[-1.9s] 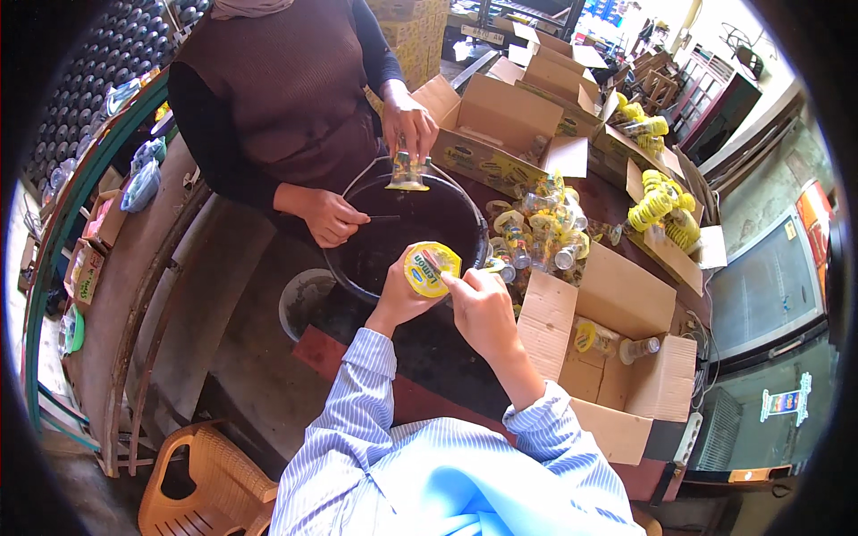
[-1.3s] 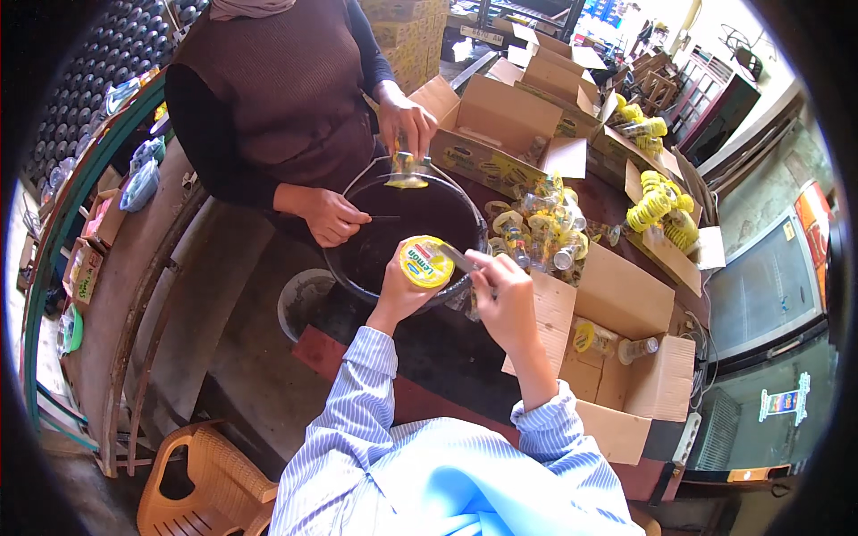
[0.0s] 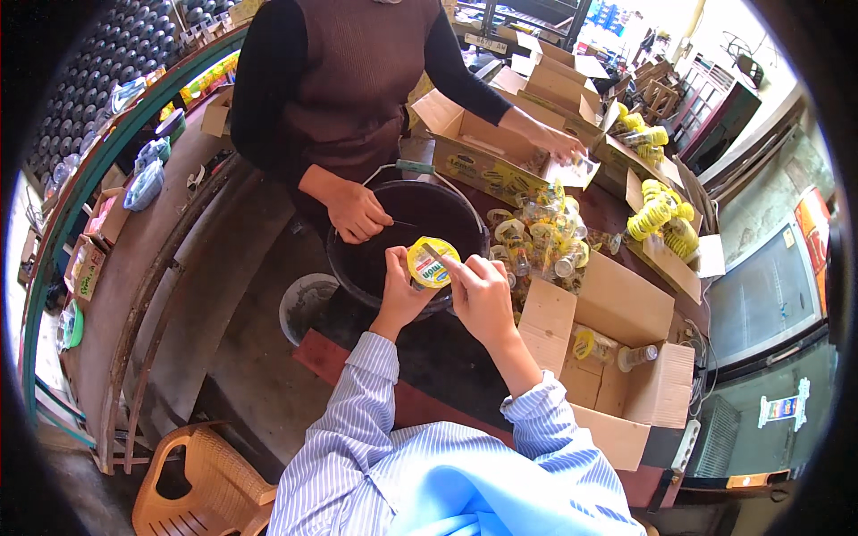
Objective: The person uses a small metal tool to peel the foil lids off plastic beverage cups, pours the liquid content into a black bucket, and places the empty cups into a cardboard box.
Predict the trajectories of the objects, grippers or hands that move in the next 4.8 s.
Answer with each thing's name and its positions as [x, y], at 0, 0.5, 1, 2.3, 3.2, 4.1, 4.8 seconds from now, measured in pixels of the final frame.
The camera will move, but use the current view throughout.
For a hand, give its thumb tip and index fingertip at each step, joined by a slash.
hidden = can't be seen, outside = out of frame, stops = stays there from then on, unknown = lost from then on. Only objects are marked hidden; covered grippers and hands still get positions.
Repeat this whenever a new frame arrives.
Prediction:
small metal knife: [437, 256] [436, 257] [439, 263] [468, 283] [601, 365] stops
clear plastic cup with yellow lid: [430, 264] [431, 264] [432, 266] [430, 260] [376, 242] [384, 215] [387, 217]
left hand: [446, 277]/[413, 252] [445, 280]/[414, 251] [446, 281]/[417, 253] [446, 272]/[412, 249] [403, 251]/[422, 229] [403, 229]/[417, 224] [392, 234]/[411, 221]
right hand: [457, 277]/[447, 257] [453, 280]/[445, 260] [457, 280]/[446, 264] [494, 295]/[483, 285] [601, 371]/[609, 363] [597, 370]/[601, 363] [597, 371]/[602, 363]

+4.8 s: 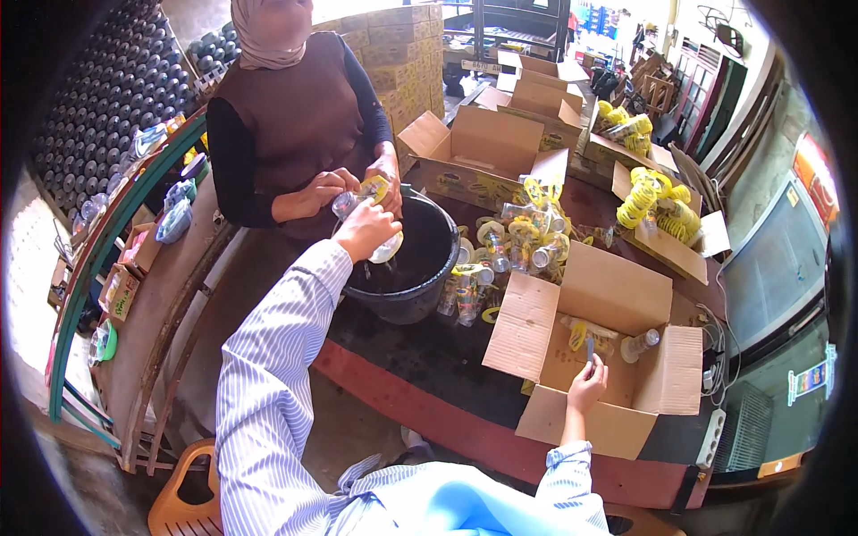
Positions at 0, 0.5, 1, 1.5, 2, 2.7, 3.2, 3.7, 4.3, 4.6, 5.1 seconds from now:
clear plastic cup with yellow lid: [367, 226] [371, 258] [382, 261] [378, 277] [381, 273] [382, 270] [379, 276] [388, 260] [439, 234] [484, 235] [482, 244]
left hand: [373, 240]/[387, 228] [389, 269]/[384, 241] [374, 276]/[377, 242] [383, 278]/[369, 273] [383, 272]/[371, 277] [387, 278]/[379, 256] [371, 286]/[375, 270] [375, 256]/[389, 239] [439, 247]/[422, 234] [489, 244]/[480, 247] [507, 263]/[481, 247]

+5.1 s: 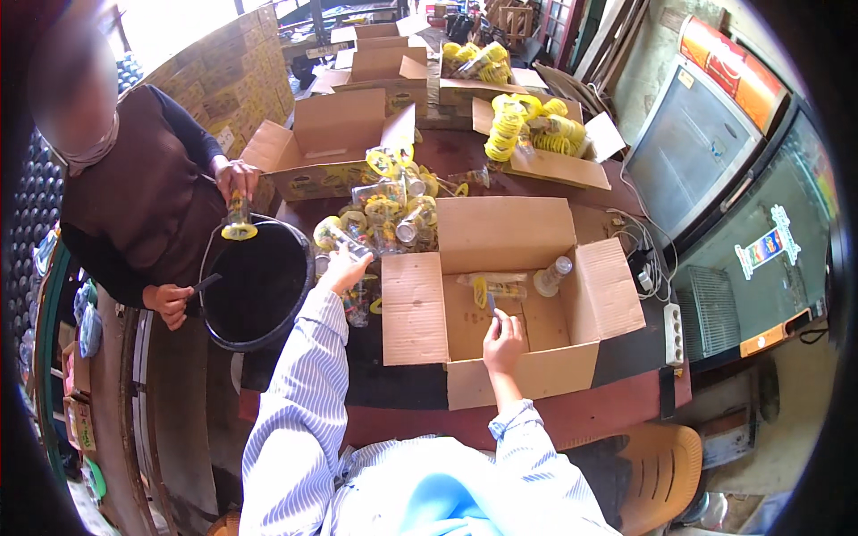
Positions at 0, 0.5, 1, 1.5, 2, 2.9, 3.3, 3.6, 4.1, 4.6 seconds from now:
small metal knife: [492, 306] [504, 304] [541, 303] [537, 300] [540, 298] [430, 310] [371, 315] [356, 303] [252, 290] [239, 297]
clear plastic cup with yellow lid: [497, 291] [497, 291] [497, 291] [496, 296] [503, 298] [332, 391] [225, 339] [228, 297] [230, 303] [231, 304]
left hand: [374, 250]/[346, 242] [414, 256]/[385, 225] [476, 315]/[474, 275] [474, 313]/[475, 281] [499, 311]/[479, 255] [387, 401]/[339, 367] [278, 338]/[228, 312] [265, 295]/[230, 276] [268, 302]/[233, 288] [264, 300]/[235, 291]
right hand: [497, 318]/[498, 309] [510, 316]/[513, 307] [546, 314]/[549, 305] [542, 313]/[545, 303] [543, 308]/[548, 298] [382, 332]/[378, 320] [378, 329]/[383, 316] [363, 316]/[369, 300] [268, 295]/[258, 282] [252, 310]/[244, 298]

